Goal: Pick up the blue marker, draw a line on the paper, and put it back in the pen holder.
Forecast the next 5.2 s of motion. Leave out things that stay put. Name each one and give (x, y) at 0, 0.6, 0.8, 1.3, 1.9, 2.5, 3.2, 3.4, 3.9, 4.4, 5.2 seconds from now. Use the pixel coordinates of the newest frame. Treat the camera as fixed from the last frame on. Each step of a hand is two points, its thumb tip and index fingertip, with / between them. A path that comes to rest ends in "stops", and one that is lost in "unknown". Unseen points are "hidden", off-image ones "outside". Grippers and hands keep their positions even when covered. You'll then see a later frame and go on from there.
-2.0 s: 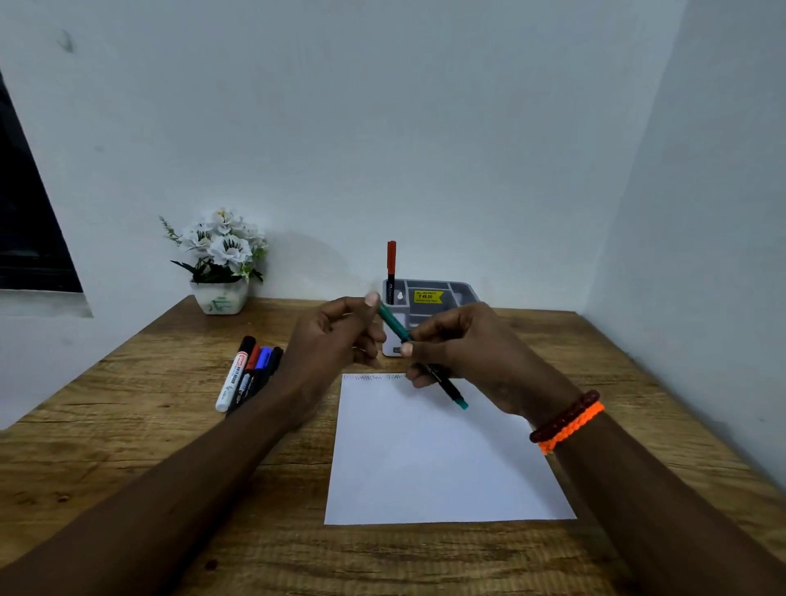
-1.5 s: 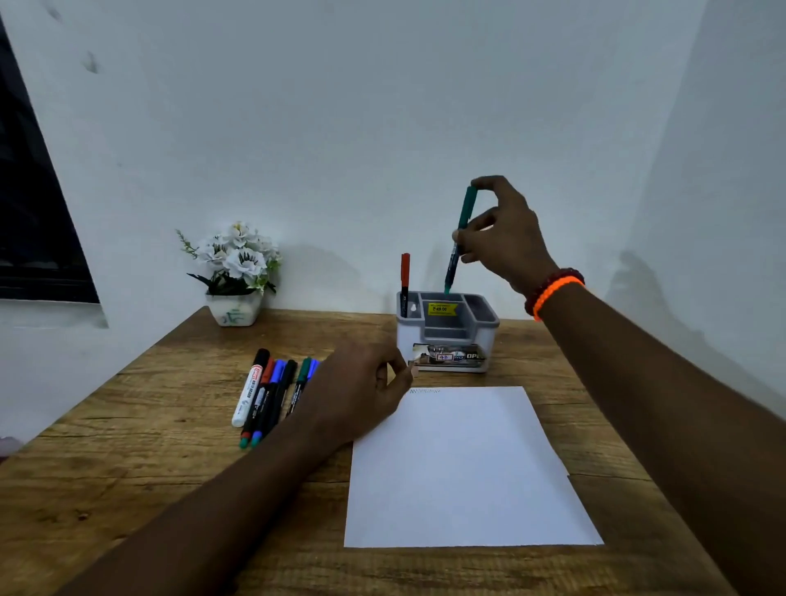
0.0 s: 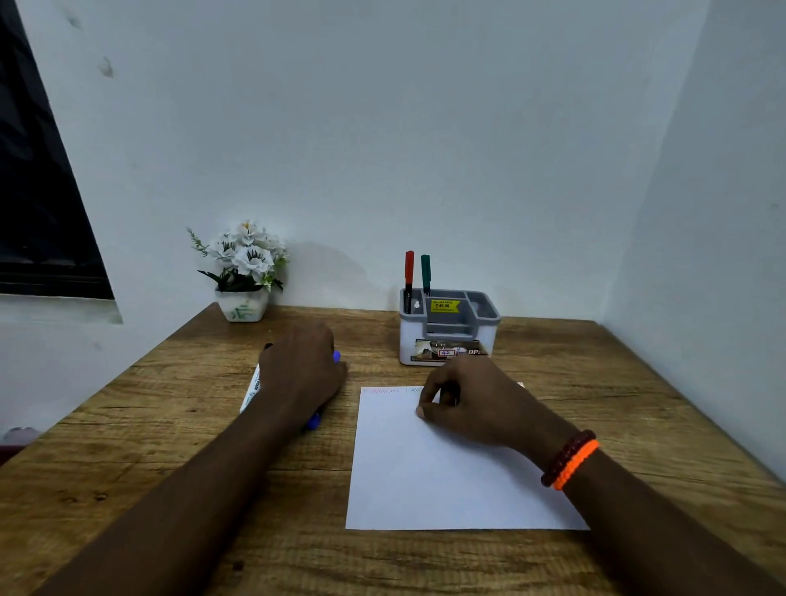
thick blue marker: (327, 391) (323, 393) (343, 366) (444, 363) (444, 375) (447, 380) (485, 335) (499, 358) (490, 358) stops
left hand: (343, 356)/(329, 354) (344, 356)/(324, 364) (363, 325)/(356, 341) (414, 325)/(427, 328) (409, 326)/(418, 325) (410, 335)/(411, 324) (432, 400)/(429, 374) (434, 406)/(428, 383) stops
right hand: (420, 406)/(423, 408) (420, 407)/(422, 409) (423, 381)/(431, 390) (429, 321)/(406, 358) (427, 341)/(415, 375) (422, 346)/(417, 378) (455, 344)/(457, 333) (460, 348)/(455, 360) (463, 367)/(467, 384) (460, 371)/(468, 384) (463, 369)/(473, 382)

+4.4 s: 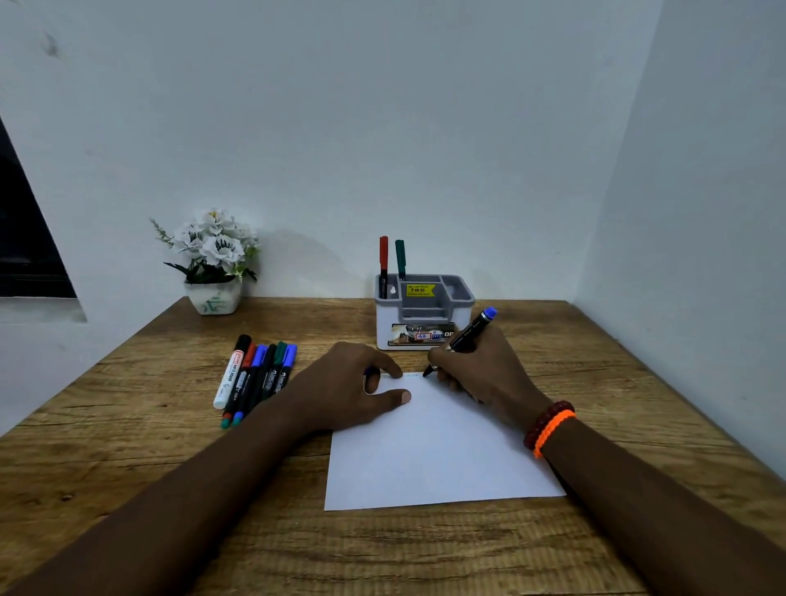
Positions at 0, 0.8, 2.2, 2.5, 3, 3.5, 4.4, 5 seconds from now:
thick blue marker: (461, 342) (464, 341) (473, 339) (474, 339) (478, 340) (480, 340) (484, 339) (487, 340)
right hand: (435, 353)/(444, 365) (439, 351)/(449, 363) (442, 350)/(456, 360) (445, 351)/(456, 360) (447, 347)/(459, 360) (449, 347)/(464, 360) (456, 347)/(470, 363) (456, 346)/(471, 361)

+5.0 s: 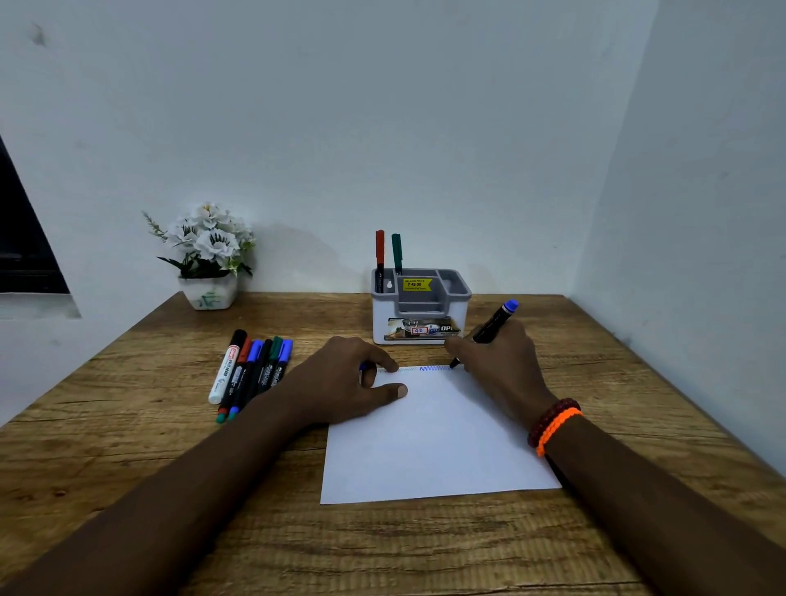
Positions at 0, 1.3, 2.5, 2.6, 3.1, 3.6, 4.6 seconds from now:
thick blue marker: (484, 333) (514, 308) (446, 328) (446, 328) (443, 325) (412, 367) (447, 247)
left hand: (407, 382)/(402, 360) (361, 340)/(396, 328) (395, 337)/(393, 325) (395, 336)/(396, 321) (391, 330)/(391, 319) (378, 307)/(380, 300) (375, 341)/(374, 328)
right hand: (453, 340)/(468, 355) (477, 315)/(481, 322) (432, 327)/(432, 338) (432, 328)/(431, 338) (426, 325)/(428, 334) (408, 371)/(409, 347) (438, 247)/(453, 221)

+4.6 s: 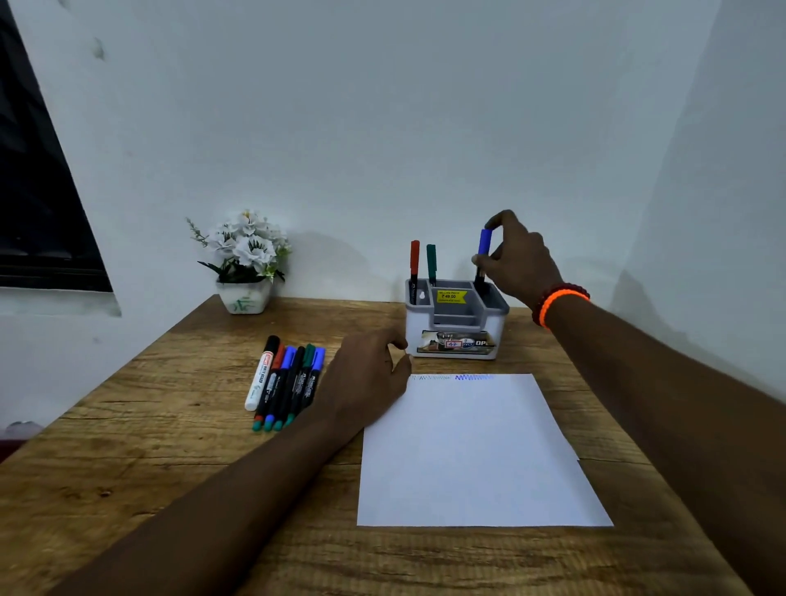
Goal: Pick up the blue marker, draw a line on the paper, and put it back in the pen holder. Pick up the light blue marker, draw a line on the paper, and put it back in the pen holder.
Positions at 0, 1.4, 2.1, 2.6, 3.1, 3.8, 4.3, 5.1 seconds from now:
slim light blue marker: (309, 386) (310, 394) (313, 403) (440, 380) (460, 376) (501, 372) (582, 335) (544, 350)
slim blue marker cap: hidden hidden hidden (412, 339) (433, 349) (380, 337) (402, 371) (406, 384)
left hand: (409, 353)/(409, 340) (319, 345)/(310, 340) (337, 347)/(317, 353) (398, 318)/(405, 336) (429, 339)/(428, 351) (368, 313)/(382, 311) (446, 384)/(441, 362) (450, 399)/(441, 378)
right hand: (474, 259)/(490, 232) (443, 405)/(435, 405) (446, 402)/(438, 404) (432, 339)/(425, 352) (434, 352)/(435, 383) (469, 339)/(477, 330) (529, 309)/(523, 321) (507, 359)/(510, 376)

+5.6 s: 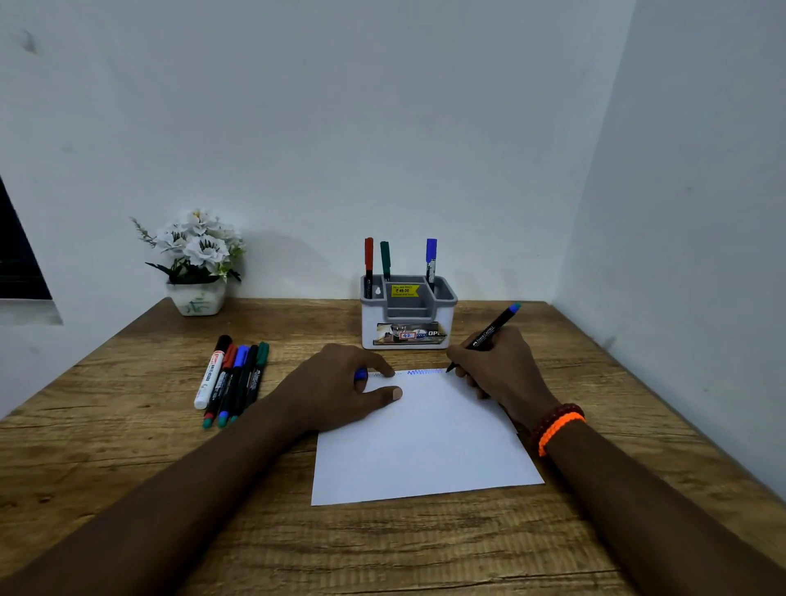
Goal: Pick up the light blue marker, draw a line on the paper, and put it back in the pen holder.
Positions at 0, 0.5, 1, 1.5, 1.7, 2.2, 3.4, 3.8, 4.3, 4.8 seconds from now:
slim light blue marker: (484, 338) (486, 337) (491, 335) (491, 340) (490, 339) (492, 338) (497, 337) (498, 335) stops
right hand: (453, 349)/(458, 364) (456, 349)/(461, 364) (462, 347)/(465, 361) (457, 352)/(466, 364) (458, 350)/(466, 363) (460, 348)/(469, 362) (463, 347)/(473, 357) (464, 346)/(472, 353) (467, 345)/(477, 351) (469, 344)/(480, 350)

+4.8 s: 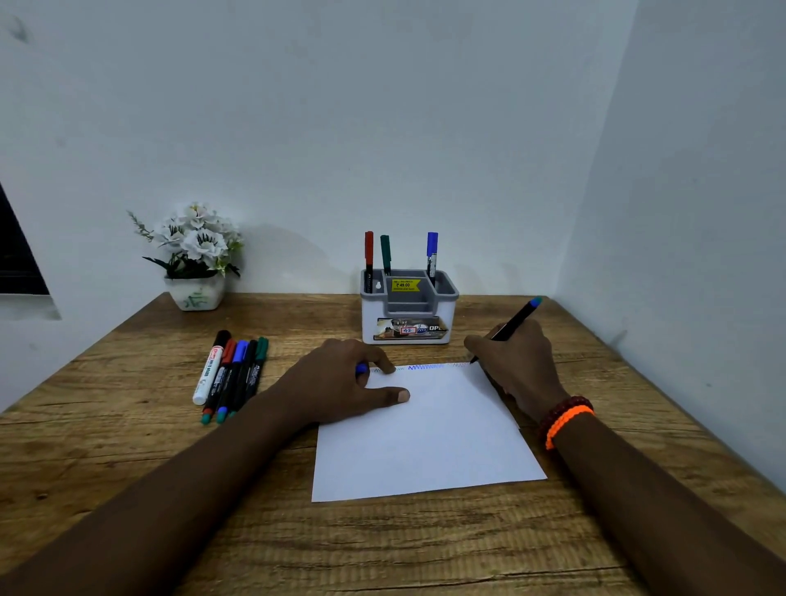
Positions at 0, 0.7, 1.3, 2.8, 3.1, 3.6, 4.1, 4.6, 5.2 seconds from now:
slim light blue marker: (506, 329) (509, 329) (512, 328) (475, 327) (470, 327) (448, 333) (449, 337) (421, 347) (421, 332)
slim blue marker cap: (362, 369) (361, 368) (361, 368) (394, 339) (400, 339) (406, 344) (410, 343) (384, 332) (425, 289)
left hand: (406, 388)/(394, 365) (407, 389)/(394, 365) (407, 388)/(394, 365) (384, 339)/(372, 333) (389, 345)/(381, 336) (399, 351)/(394, 337) (399, 347)/(399, 334) (382, 334)/(377, 307) (391, 359)/(380, 351)
right hand: (471, 339)/(482, 345) (474, 338)/(485, 345) (475, 337)/(489, 344) (451, 326)/(445, 332) (448, 327)/(443, 331) (419, 332)/(416, 339) (428, 341)/(416, 337) (427, 355)/(434, 356) (418, 315)/(423, 275)

